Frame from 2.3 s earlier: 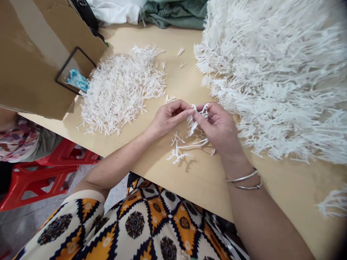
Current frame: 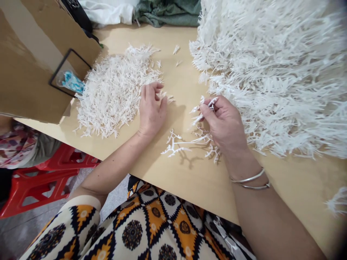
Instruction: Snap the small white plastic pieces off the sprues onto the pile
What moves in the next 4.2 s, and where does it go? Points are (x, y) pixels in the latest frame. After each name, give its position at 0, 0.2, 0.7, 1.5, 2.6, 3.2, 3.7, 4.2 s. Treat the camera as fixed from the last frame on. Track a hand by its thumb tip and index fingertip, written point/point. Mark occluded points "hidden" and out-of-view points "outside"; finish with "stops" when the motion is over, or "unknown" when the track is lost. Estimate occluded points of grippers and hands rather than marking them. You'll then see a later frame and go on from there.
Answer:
white plastic sprue, mostly stripped: (197, 134) (196, 134) (194, 134) (197, 135) (205, 141) (203, 140) (198, 141) (195, 135)
left hand: (171, 95)/(166, 89) (183, 104)/(183, 99) (197, 115)/(188, 118) (195, 115)/(190, 113) (188, 113)/(182, 116) (163, 100)/(166, 92) (197, 117)/(195, 107) (191, 108)/(184, 109)
right hand: (197, 105)/(201, 106) (196, 105)/(200, 107) (191, 107)/(196, 110) (194, 108)/(201, 107) (198, 112)/(204, 111) (194, 111)/(200, 111) (186, 120)/(197, 108) (192, 115)/(198, 106)

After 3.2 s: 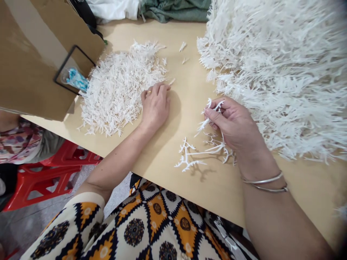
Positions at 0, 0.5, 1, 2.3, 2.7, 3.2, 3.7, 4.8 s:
white plastic sprue, mostly stripped: (209, 141) (204, 142) (201, 135) (198, 134) (190, 137) stops
left hand: (168, 98)/(171, 91) (205, 117)/(202, 107) (198, 108)/(190, 108) (197, 108)/(189, 105) (197, 107)/(190, 110) (202, 117)/(192, 113) (203, 116)/(193, 117) (204, 117)/(193, 116)
right hand: (201, 110)/(207, 110) (192, 120)/(204, 108) (199, 115)/(205, 106) (199, 111)/(201, 111) (194, 115)/(194, 112) (194, 117)/(197, 114) (202, 115)/(201, 116) (198, 117)/(201, 117)

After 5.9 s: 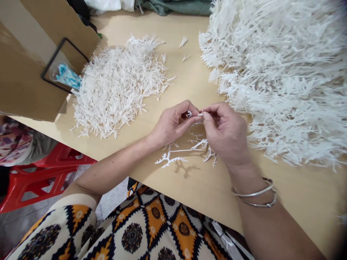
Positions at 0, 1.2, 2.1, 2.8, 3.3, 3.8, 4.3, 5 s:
white plastic sprue, mostly stripped: (190, 143) (197, 144) (197, 145) (209, 155) (190, 145) (188, 144) (194, 135) (194, 135)
left hand: (206, 118)/(196, 118) (207, 119)/(199, 119) (206, 111)/(194, 114) (220, 142)/(210, 140) (194, 112)/(190, 111) (192, 106)/(187, 109) (198, 102)/(198, 104) (201, 110)/(195, 106)
right hand: (202, 115)/(201, 115) (202, 118)/(202, 114) (199, 117)/(199, 115) (217, 106)/(213, 98) (201, 114)/(202, 101) (189, 123)/(200, 103) (208, 110)/(208, 113) (203, 112)/(205, 115)

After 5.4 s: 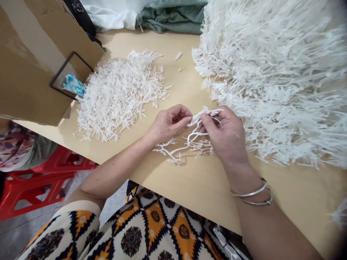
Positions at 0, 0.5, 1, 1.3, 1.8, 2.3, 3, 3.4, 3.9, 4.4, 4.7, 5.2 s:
white plastic sprue, mostly stripped: (191, 138) (192, 138) (191, 142) (190, 145) (192, 146) (193, 142) (194, 142) (193, 143) (197, 144) (199, 139) (195, 143) (193, 146)
left hand: (196, 119)/(190, 120) (195, 118)/(188, 116) (197, 122)/(194, 113) (197, 120)/(196, 118) (199, 126)/(189, 125) (202, 130)/(196, 131) (195, 120)/(194, 120) (198, 124)/(192, 127) (204, 132)/(198, 133) (169, 102)/(161, 85) (203, 124)/(197, 118) (205, 132)/(198, 132)
right hand: (199, 115)/(205, 119) (200, 115)/(205, 113) (191, 122)/(204, 119) (191, 124)/(197, 119) (193, 128)/(195, 121) (201, 117)/(204, 113) (196, 122)/(203, 116) (198, 122)/(200, 116) (203, 117)/(208, 112) (203, 118)/(210, 111) (198, 119)/(204, 115) (201, 118)/(201, 114)

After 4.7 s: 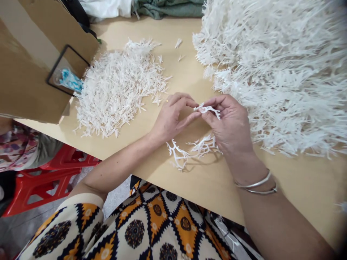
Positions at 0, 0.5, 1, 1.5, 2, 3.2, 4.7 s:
white plastic sprue, mostly stripped: (196, 136) (194, 139) (200, 140) (186, 151) hidden hidden hidden
white plastic sprue with leafy tufts: hidden hidden hidden hidden hidden (231, 105) (229, 95)
left hand: (204, 114)/(198, 109) (206, 123)/(199, 124) (167, 90)/(161, 82) (176, 97)/(183, 95) (192, 111)/(195, 109) (207, 109)/(206, 102) (196, 95)/(168, 117)
right hand: (200, 111)/(206, 105) (202, 109)/(203, 105) (209, 118)/(206, 93) (183, 136)/(180, 118) (277, 255)/(249, 225) (194, 131)/(190, 128) (272, 106)/(276, 84)

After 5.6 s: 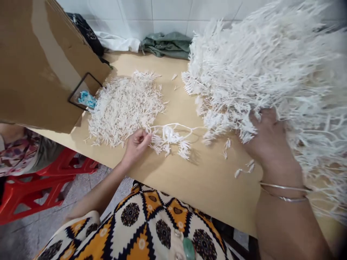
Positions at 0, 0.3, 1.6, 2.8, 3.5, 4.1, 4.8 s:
white plastic sprue with leafy tufts: (176, 138) (178, 143) (194, 149) (189, 146) (187, 146) (196, 135) (179, 128)
left hand: (150, 133)/(142, 143) (166, 147)/(158, 152) (175, 130)/(176, 127) (167, 115)/(158, 106) (182, 124)/(180, 123) (178, 125)/(174, 112) (165, 113)/(174, 108)
right hand: (237, 129)/(242, 115) (227, 132)/(229, 113) (173, 170)/(170, 174) (190, 132)/(196, 122) (197, 127)/(196, 118) (208, 125)/(215, 120) (182, 147)/(189, 129)

